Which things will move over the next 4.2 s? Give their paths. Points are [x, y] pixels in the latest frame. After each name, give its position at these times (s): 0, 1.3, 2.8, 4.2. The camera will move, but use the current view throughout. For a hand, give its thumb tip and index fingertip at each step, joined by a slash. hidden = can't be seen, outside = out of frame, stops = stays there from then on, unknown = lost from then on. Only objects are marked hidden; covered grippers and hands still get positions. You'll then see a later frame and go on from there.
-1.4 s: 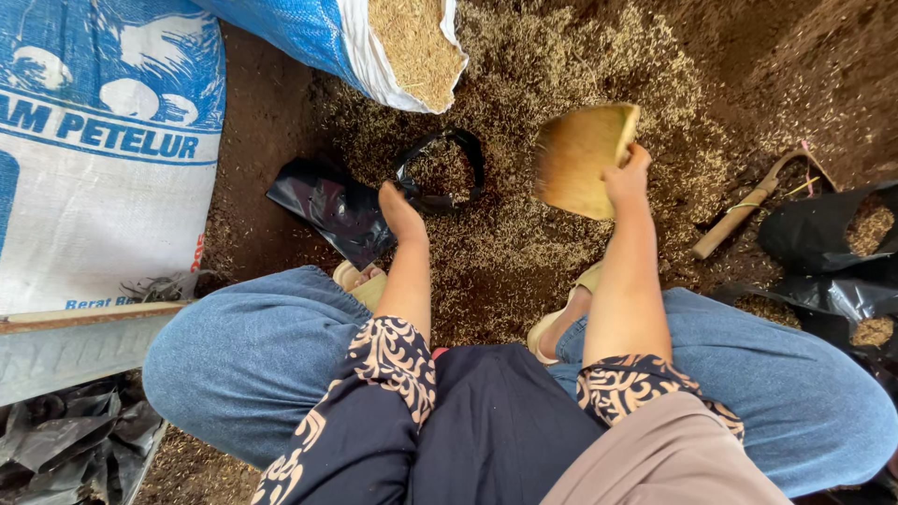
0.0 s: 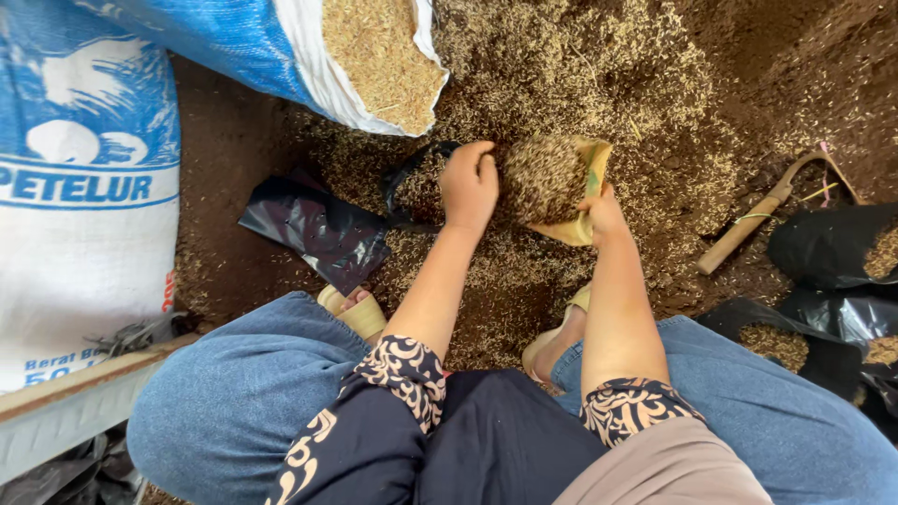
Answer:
yellow plastic scoop: [561, 188] [583, 144] [611, 164] [611, 164]
black plastic planting bag: [425, 185] [424, 194] [431, 207] [495, 194]
left hand: [488, 158]/[489, 146] [389, 179]/[379, 179] [375, 176]/[374, 170] [474, 194]/[461, 239]
right hand: [582, 208]/[596, 178] [588, 150]/[629, 149] [485, 184]/[486, 187] [535, 188]/[548, 194]

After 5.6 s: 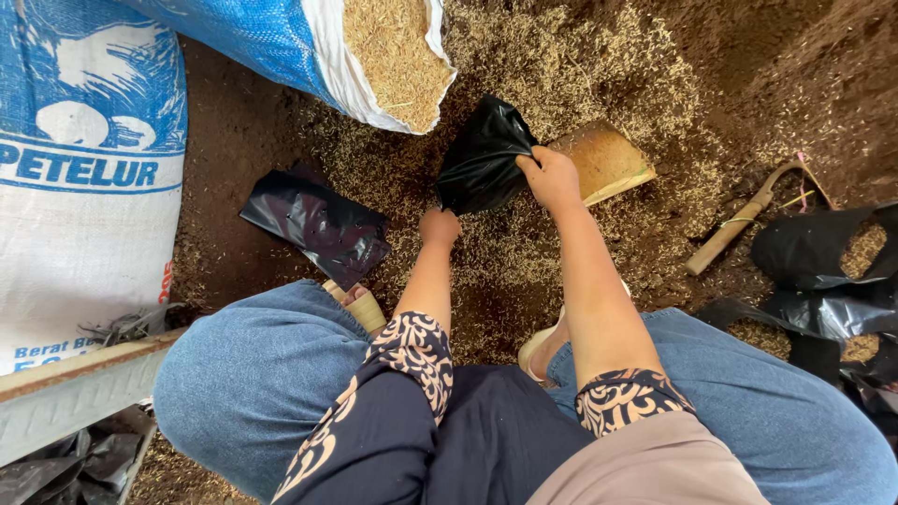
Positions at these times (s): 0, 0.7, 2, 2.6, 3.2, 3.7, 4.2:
black plastic planting bag: [485, 157] [487, 170] [514, 169] [514, 169] [501, 162] [512, 168] [519, 167]
left hand: [448, 211]/[443, 212] [466, 175]/[459, 180] [477, 188]/[473, 196] [461, 176]/[454, 176] [492, 192]/[488, 187] [488, 187]/[481, 179] [496, 129]/[494, 128]
right hand: [518, 158]/[527, 163] [490, 228]/[495, 222] [490, 181]/[492, 162] [530, 149]/[503, 145] [485, 184]/[478, 169] [479, 180]/[481, 175] [541, 177]/[556, 177]

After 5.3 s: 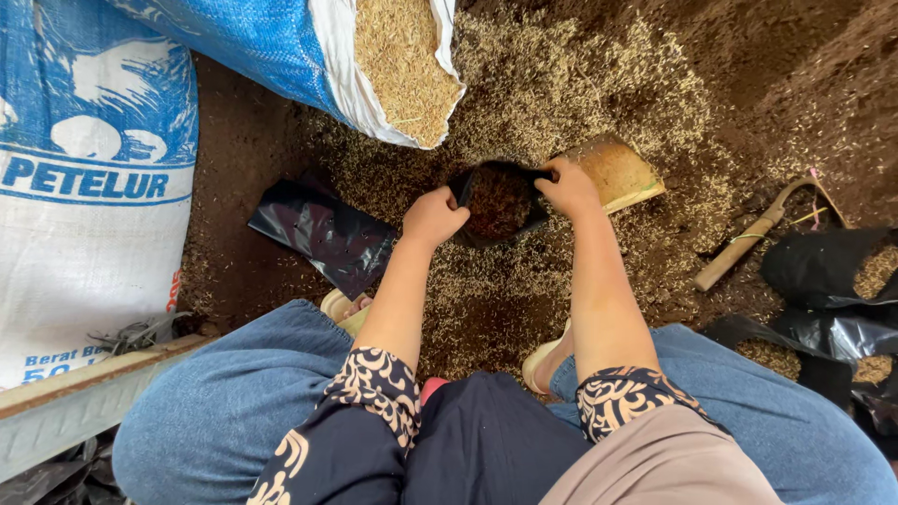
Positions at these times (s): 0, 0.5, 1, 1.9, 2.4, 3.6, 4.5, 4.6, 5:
yellow plastic scoop: [616, 174] [616, 174] [616, 174] [616, 174] [616, 174] [599, 155] [571, 134] [575, 128] [588, 129]
black plastic planting bag: [500, 202] [505, 216] [505, 222] [497, 207] stops
left hand: [463, 214]/[449, 209] [485, 194]/[486, 193] [509, 248]/[510, 248] [460, 182]/[456, 182] [471, 231]/[460, 247] [431, 145]/[409, 134] [528, 124]/[517, 121] [507, 142]/[501, 140] [508, 168]/[486, 164]
right hand: [543, 177]/[545, 166] [491, 215]/[494, 200] [503, 243]/[505, 233] [455, 212]/[460, 192] [530, 200]/[548, 196] [605, 183]/[641, 166] [578, 160]/[598, 145] [583, 151]/[608, 132] [601, 155]/[619, 126]

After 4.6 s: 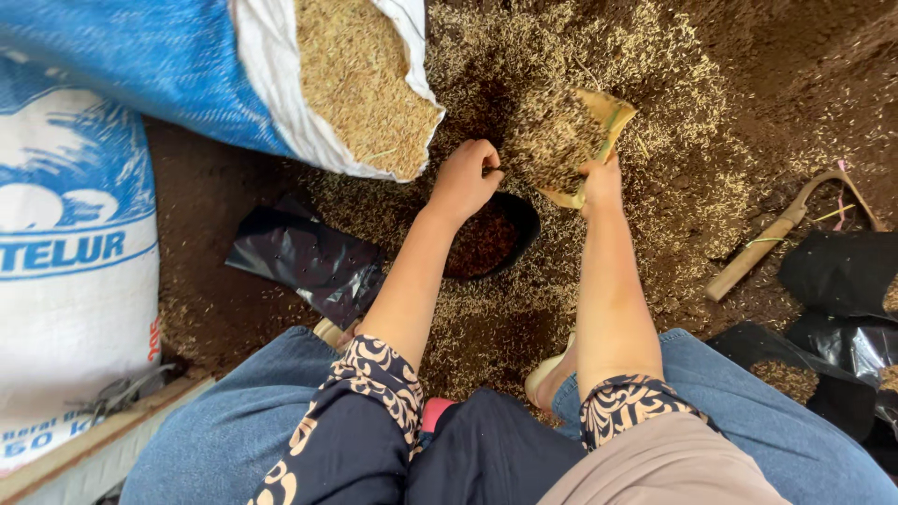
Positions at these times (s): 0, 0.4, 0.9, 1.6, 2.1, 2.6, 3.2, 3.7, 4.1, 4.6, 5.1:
yellow plastic scoop: [572, 143] [584, 156] [560, 217] [536, 239] [517, 232] [604, 178] [566, 173] stops
black plastic planting bag: [488, 236] [488, 236] [488, 236] [469, 230] [477, 225] [486, 214] [471, 218] [480, 218] [482, 213] [478, 224] [470, 205]
left hand: [496, 172]/[490, 169] [495, 210]/[472, 204] [485, 221]/[481, 221] [448, 226]/[403, 194] [436, 227]/[429, 237] [439, 234]/[434, 236] [421, 237]/[418, 245] [436, 241]/[419, 247] [443, 255]/[439, 266] [427, 212]/[422, 216] [425, 233]/[423, 234]
right hand: [582, 168]/[609, 144] [599, 182]/[618, 147] [582, 236]/[592, 206] [556, 232]/[583, 226] [486, 242]/[561, 197] [607, 174]/[671, 168] [526, 228]/[531, 234] [527, 230]/[542, 236] [529, 239]/[546, 250] [522, 201]/[528, 199] [519, 224]/[523, 238]

